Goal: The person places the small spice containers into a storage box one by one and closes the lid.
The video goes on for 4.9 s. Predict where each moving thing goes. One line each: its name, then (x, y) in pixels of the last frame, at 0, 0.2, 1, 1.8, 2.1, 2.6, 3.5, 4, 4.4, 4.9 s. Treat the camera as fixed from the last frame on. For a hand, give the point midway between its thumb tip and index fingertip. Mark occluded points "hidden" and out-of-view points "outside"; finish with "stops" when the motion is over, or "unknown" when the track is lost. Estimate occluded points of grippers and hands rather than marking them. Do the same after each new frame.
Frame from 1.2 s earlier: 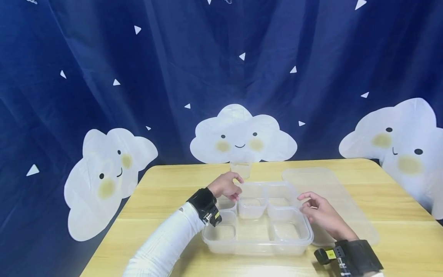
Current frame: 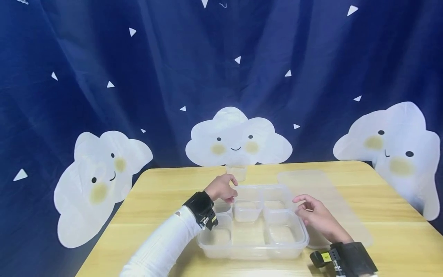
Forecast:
left hand: (235, 193) (235, 193) (237, 190) (220, 181) (208, 185) (198, 197) (203, 209) stops
right hand: (295, 207) (295, 207) (295, 207) (295, 207) (295, 207) (295, 207) (289, 177) (273, 167) (267, 165) (261, 165)

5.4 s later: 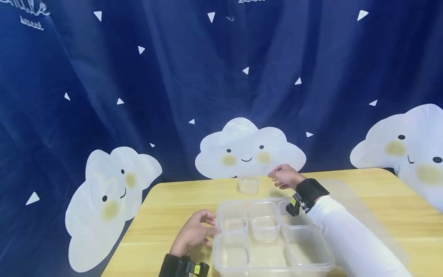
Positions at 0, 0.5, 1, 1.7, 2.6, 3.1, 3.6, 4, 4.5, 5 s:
small clear plastic spice container: (248, 182) (248, 182) (248, 182) (248, 182) (248, 180) (248, 180) (248, 178) (249, 176) stops
right hand: (269, 176) (265, 175) (260, 174) (257, 176) (257, 178) (258, 180) (262, 178) (261, 175) (264, 171) (264, 170)

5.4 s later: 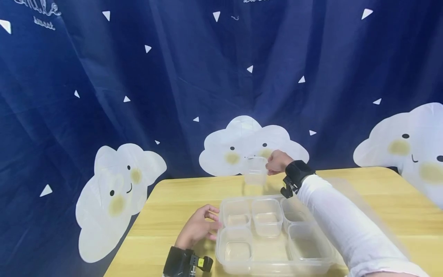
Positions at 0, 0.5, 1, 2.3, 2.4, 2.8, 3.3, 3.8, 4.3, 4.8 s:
small clear plastic spice container: (255, 171) (256, 171) (258, 171) (261, 176) (261, 177) (261, 180) (263, 185) (264, 191) (268, 194) (269, 203)
right hand: (269, 165) (270, 165) (271, 164) (273, 169) (273, 170) (274, 172) (278, 177) (279, 182) (284, 187) (285, 196)

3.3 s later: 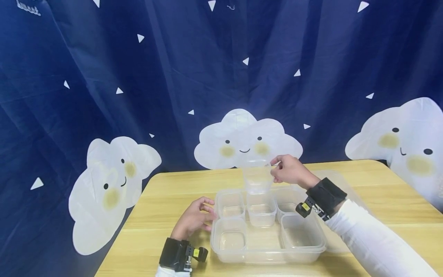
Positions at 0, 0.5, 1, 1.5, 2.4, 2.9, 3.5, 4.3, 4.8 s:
small clear plastic spice container: (258, 178) (259, 183) (262, 187) (263, 195) (265, 210) (267, 218) (266, 224) (265, 227) (265, 230)
right hand: (272, 169) (273, 175) (278, 179) (279, 187) (281, 199) (282, 205) (280, 213) (279, 225) (279, 229)

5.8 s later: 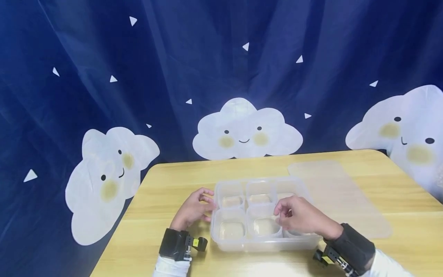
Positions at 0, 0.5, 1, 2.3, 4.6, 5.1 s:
left hand: (214, 202) (214, 202) (214, 202) (209, 195) (353, 246) (354, 246)
right hand: (276, 221) (276, 222) (278, 217) (307, 195) (380, 212) unknown

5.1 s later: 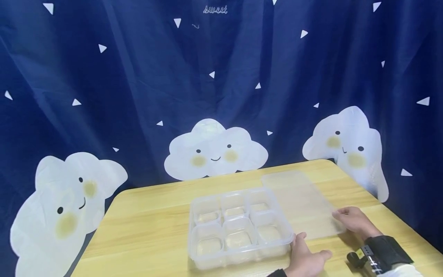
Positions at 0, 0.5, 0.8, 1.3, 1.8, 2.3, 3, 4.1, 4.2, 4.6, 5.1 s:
translucent storage box lid: (302, 201) (303, 201) (304, 199) (311, 195) (314, 185) (310, 166) (289, 161) (264, 158) (265, 158) (259, 168) (252, 178)
left hand: (318, 244) (321, 245) (322, 242) (325, 239) (321, 228) (301, 210) (289, 197) (238, 181) (233, 181) (215, 184) (201, 189)

